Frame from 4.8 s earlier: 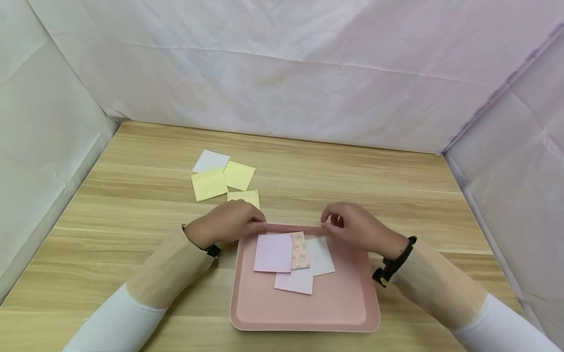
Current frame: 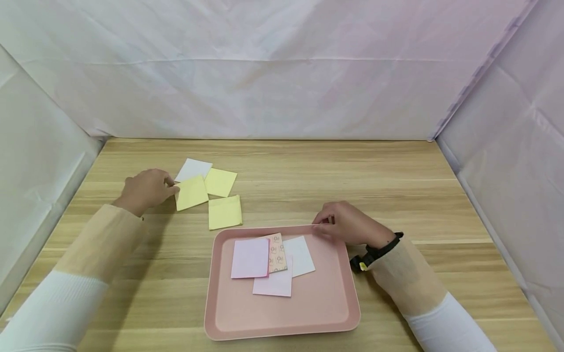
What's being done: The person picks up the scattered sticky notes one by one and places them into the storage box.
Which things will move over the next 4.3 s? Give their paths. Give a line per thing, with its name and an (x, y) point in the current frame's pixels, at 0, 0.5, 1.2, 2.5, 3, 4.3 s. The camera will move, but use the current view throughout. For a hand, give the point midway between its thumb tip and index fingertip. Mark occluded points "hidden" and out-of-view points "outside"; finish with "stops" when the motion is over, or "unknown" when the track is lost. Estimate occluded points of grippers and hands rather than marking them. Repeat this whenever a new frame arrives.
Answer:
yellow sticky note pad: (191, 193) (192, 192) (192, 191) (235, 202) (262, 226) (262, 277)
left hand: (173, 188) (178, 193) (177, 187) (219, 192) (249, 215) (255, 244)

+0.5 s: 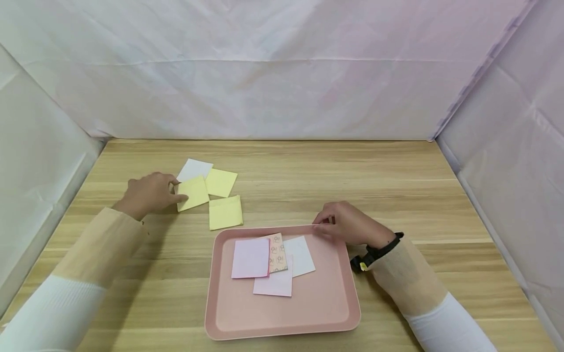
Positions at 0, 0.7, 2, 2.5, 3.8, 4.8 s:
yellow sticky note pad: (193, 193) (192, 192) (235, 202) (262, 226) (262, 277) (262, 277)
left hand: (179, 193) (177, 187) (219, 193) (250, 215) (256, 243) (230, 209)

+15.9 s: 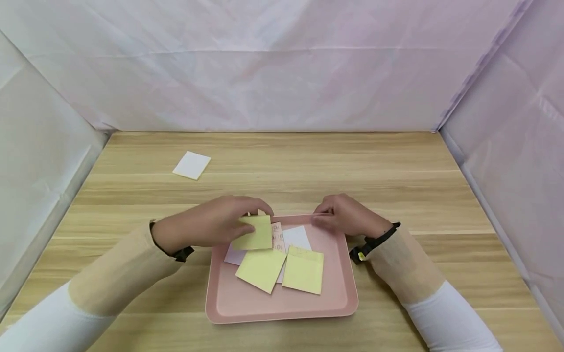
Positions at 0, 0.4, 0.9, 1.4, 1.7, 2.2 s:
yellow sticky note pad: (253, 233) (254, 255) (250, 275) (248, 286) stops
left hand: (261, 225) (265, 246) (260, 262) (259, 260) (260, 247) (245, 199)

